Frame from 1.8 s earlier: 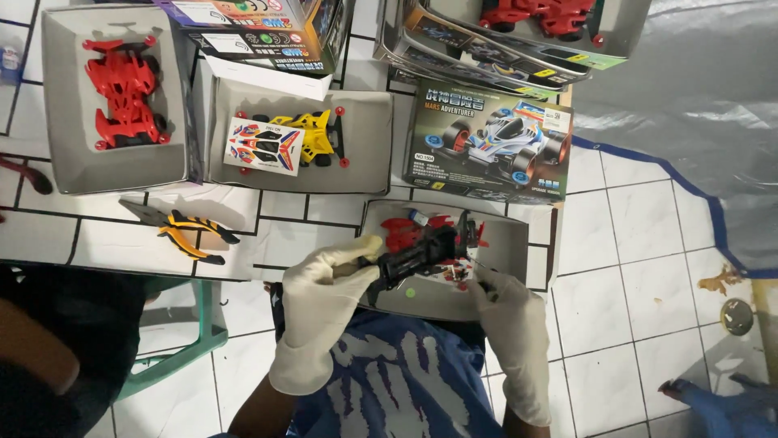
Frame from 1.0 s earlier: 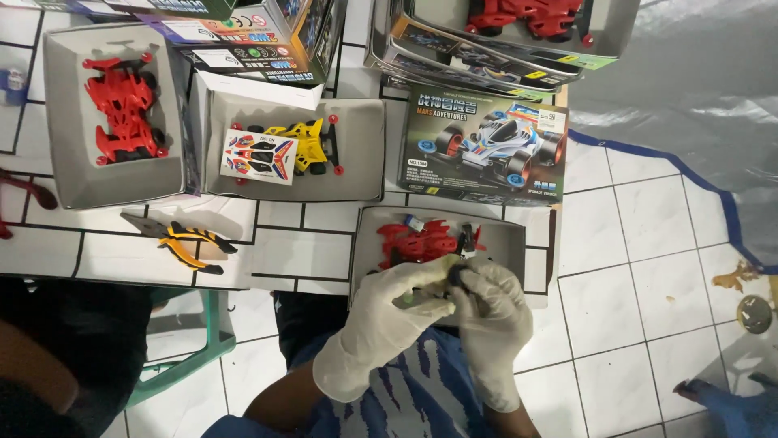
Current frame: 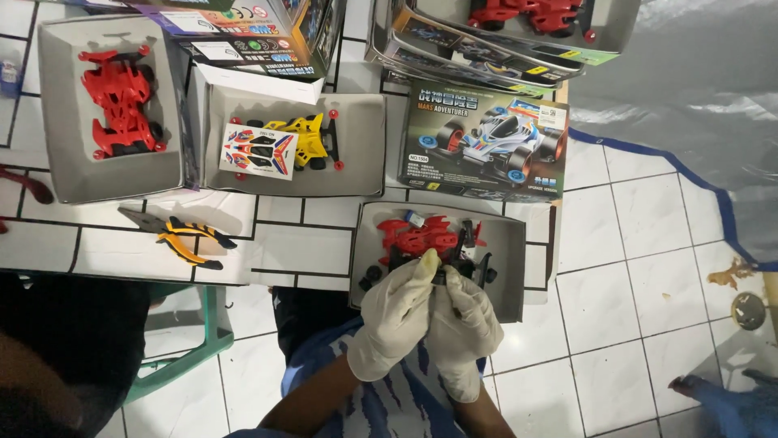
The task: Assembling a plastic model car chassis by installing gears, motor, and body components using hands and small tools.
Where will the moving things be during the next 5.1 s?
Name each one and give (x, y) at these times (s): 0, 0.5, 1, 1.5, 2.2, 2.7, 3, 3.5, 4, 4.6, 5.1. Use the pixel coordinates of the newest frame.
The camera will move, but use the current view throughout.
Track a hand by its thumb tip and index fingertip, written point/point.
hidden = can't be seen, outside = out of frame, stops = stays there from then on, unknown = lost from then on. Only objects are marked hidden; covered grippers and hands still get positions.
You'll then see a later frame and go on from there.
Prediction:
black model car chassis: (468, 265) (468, 265) (468, 265) (468, 265) (468, 265) (441, 278) (431, 278) (469, 250) (462, 243) stops
small black wheel: (439, 276) (424, 284) (439, 276) (438, 282) (438, 279) hidden hidden hidden hidden hidden hidden
small black wheel: hidden hidden hidden hidden hidden hidden hidden hidden (416, 285) (449, 288) (442, 291)
left hand: (430, 281)/(425, 280) (411, 281)/(408, 286) (424, 279)/(430, 260) (454, 292)/(456, 270) (449, 289)/(453, 271) (387, 276)/(395, 235) (365, 258)/(382, 224) (370, 267)/(381, 255) (420, 293)/(418, 276) (442, 289)/(429, 237) (453, 305)/(453, 276)
right hand: (440, 283)/(444, 290) (423, 292)/(434, 290) (448, 277)/(451, 272) (445, 295)/(453, 293) (440, 283)/(449, 294) (506, 289)/(494, 283) (479, 272)/(492, 241) (520, 267)/(525, 255) (494, 272)/(493, 262) (444, 288)/(450, 279) (440, 297)/(453, 290)

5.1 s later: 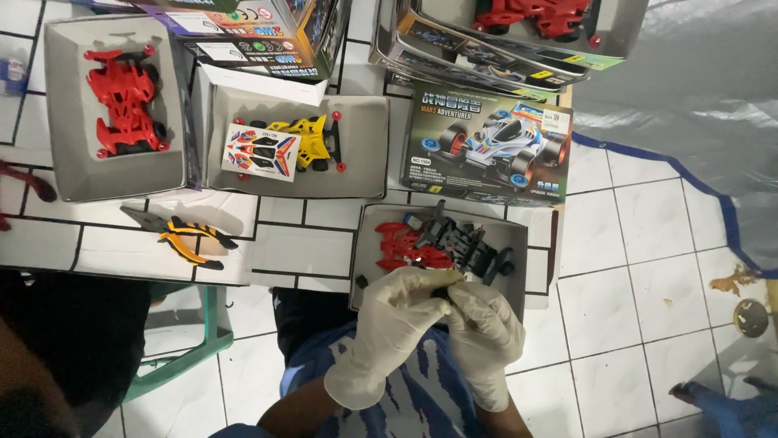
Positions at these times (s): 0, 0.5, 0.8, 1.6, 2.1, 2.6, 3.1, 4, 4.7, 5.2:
black model car chassis: (464, 246) (464, 246) (464, 246) (464, 246) (464, 246) (464, 246) (464, 246) (464, 246) (446, 266) (448, 278)
small black wheel: hidden hidden hidden (418, 279) (436, 279) (429, 284) (438, 291) (415, 298) hidden hidden
left hand: (453, 308)/(453, 278) (453, 299)/(456, 280) (442, 294)/(446, 272) (391, 271)/(399, 238) (435, 298)/(430, 263) (435, 294)/(438, 268) (453, 302)/(448, 275) (414, 292)/(413, 250) (360, 239)/(345, 225) (359, 236)/(358, 198)
right hand: (440, 300)/(453, 293) (443, 296)/(456, 290) (427, 288)/(441, 285) (426, 278)/(420, 267) (432, 287)/(443, 280) (433, 291)/(440, 282) (454, 297)/(450, 291) (472, 306)/(445, 281) (476, 274)/(488, 239) (513, 237)/(513, 223)

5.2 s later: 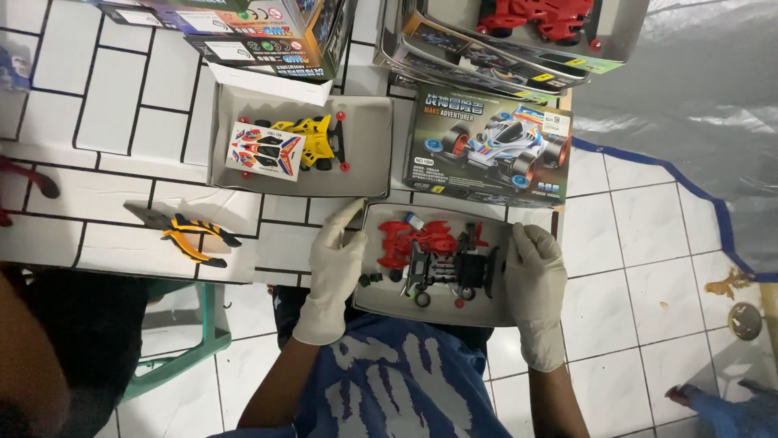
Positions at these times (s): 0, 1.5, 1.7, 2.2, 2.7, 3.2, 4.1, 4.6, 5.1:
gray cardboard tray of car parts: (438, 265) (442, 270) (444, 268) (443, 271) (441, 273) (438, 277) (440, 283) stops
left hand: (362, 237)/(361, 199) (354, 237)/(372, 200) (358, 231)/(372, 195) (352, 233)/(368, 195) (352, 232)/(369, 197) (356, 233)/(374, 195) (359, 236)/(379, 206) stops
right hand: (514, 239)/(514, 224) (502, 221)/(504, 219) (502, 225)/(505, 224) (490, 228)/(496, 229) (494, 233)/(499, 233) (495, 237)/(496, 234) (476, 246)/(489, 245) (467, 244)/(479, 251) (474, 240)/(482, 241)

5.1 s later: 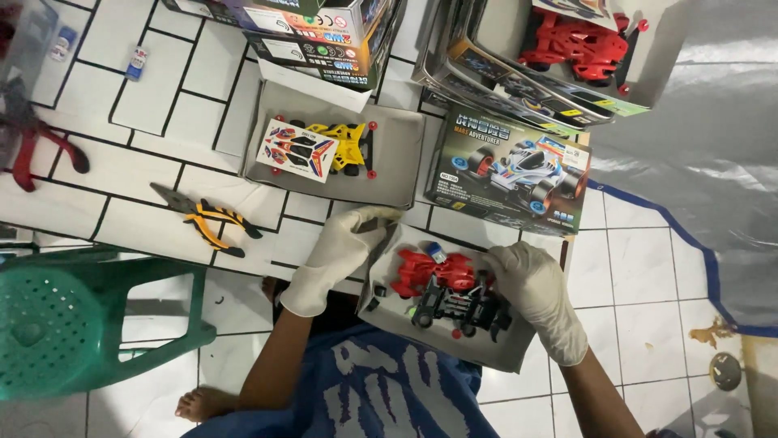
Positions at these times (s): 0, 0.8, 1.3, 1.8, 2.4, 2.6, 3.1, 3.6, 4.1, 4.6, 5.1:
gray cardboard tray of car parts: (449, 297) (451, 282) (454, 280) (452, 274) (459, 276) (460, 274) (459, 266) (458, 270) (460, 272) (456, 282) (421, 296)
left hand: (392, 231)/(404, 211) (403, 334)/(373, 216) (416, 322)/(388, 229) (355, 263)/(365, 244) (381, 260)/(383, 258) (378, 265)/(383, 248) (370, 256)/(373, 252) (386, 268)/(371, 237) (375, 268)/(376, 241) (364, 277)/(371, 217) (337, 286)/(344, 291)
right hand: (487, 257)/(495, 258) (484, 239)/(496, 241) (483, 236)/(494, 235) (530, 298)/(544, 285) (529, 308)/(537, 297) (534, 305)/(536, 293) (531, 296)/(536, 277) (536, 293)/(537, 280) (545, 286)/(547, 273) (562, 296)/(554, 274) (544, 300)/(529, 277)

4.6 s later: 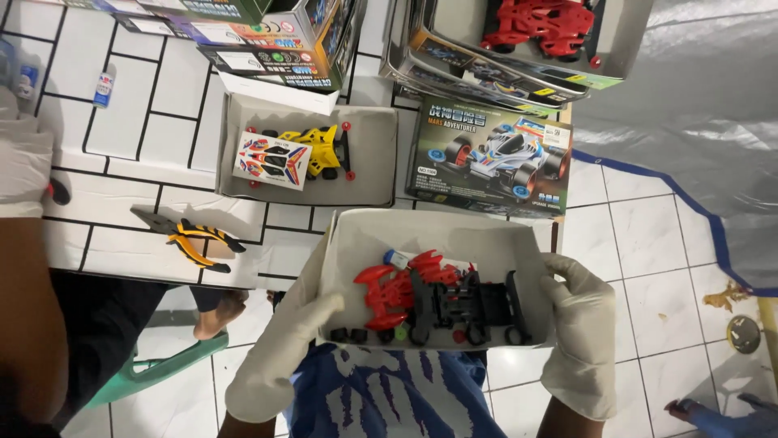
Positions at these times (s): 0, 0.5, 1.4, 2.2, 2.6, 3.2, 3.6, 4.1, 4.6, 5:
gray cardboard tray of car parts: (438, 279) (404, 296) (334, 304) (380, 283) (403, 272) (400, 259) (390, 258) (368, 257) (352, 261) (357, 264)
box lid with blue car picture: hidden (466, 221) (624, 256) (441, 284) (534, 295) (482, 293) (473, 296) (465, 294) (454, 260) (464, 283)
left hand: (335, 284)/(343, 222) (321, 292)/(329, 297) (270, 284)/(282, 263) (333, 250)/(347, 253) (332, 253)/(320, 225) (348, 267)/(327, 224) (389, 300)/(353, 222) (378, 290)/(328, 223) (340, 245)/(351, 231) (300, 285)/(338, 233)
right hand: (549, 282)/(541, 260) (526, 289)/(513, 267) (660, 314)/(668, 302) (506, 313)/(533, 275) (579, 409)/(598, 366) (356, 281)/(370, 255) (406, 276)/(391, 260) (527, 288)/(525, 287) (540, 251)/(526, 262) (542, 269)/(519, 280)

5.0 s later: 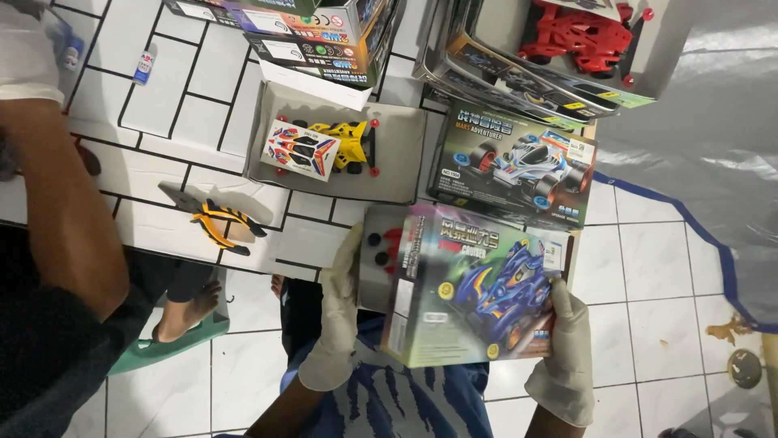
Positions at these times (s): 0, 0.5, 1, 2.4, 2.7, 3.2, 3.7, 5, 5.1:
box lid with blue car picture: (479, 287) (470, 274) (451, 266) (441, 278) (470, 275) (534, 176) (542, 163) stops
left hand: (324, 274)/(361, 227) (361, 267)/(384, 235) (395, 277)/(376, 246) (378, 235)/(348, 192) (387, 262)/(371, 214) (482, 165)/(464, 140) (470, 208)/(463, 118) (323, 155)/(293, 133) (264, 143)/(233, 135)
right hand: (559, 279)/(535, 288) (548, 268)/(538, 283) (524, 255)/(515, 255) (521, 250)/(511, 226) (553, 257)/(556, 258) (631, 197)/(616, 179) (550, 227)/(618, 174) (635, 278)/(618, 258) (538, 270)/(517, 253)

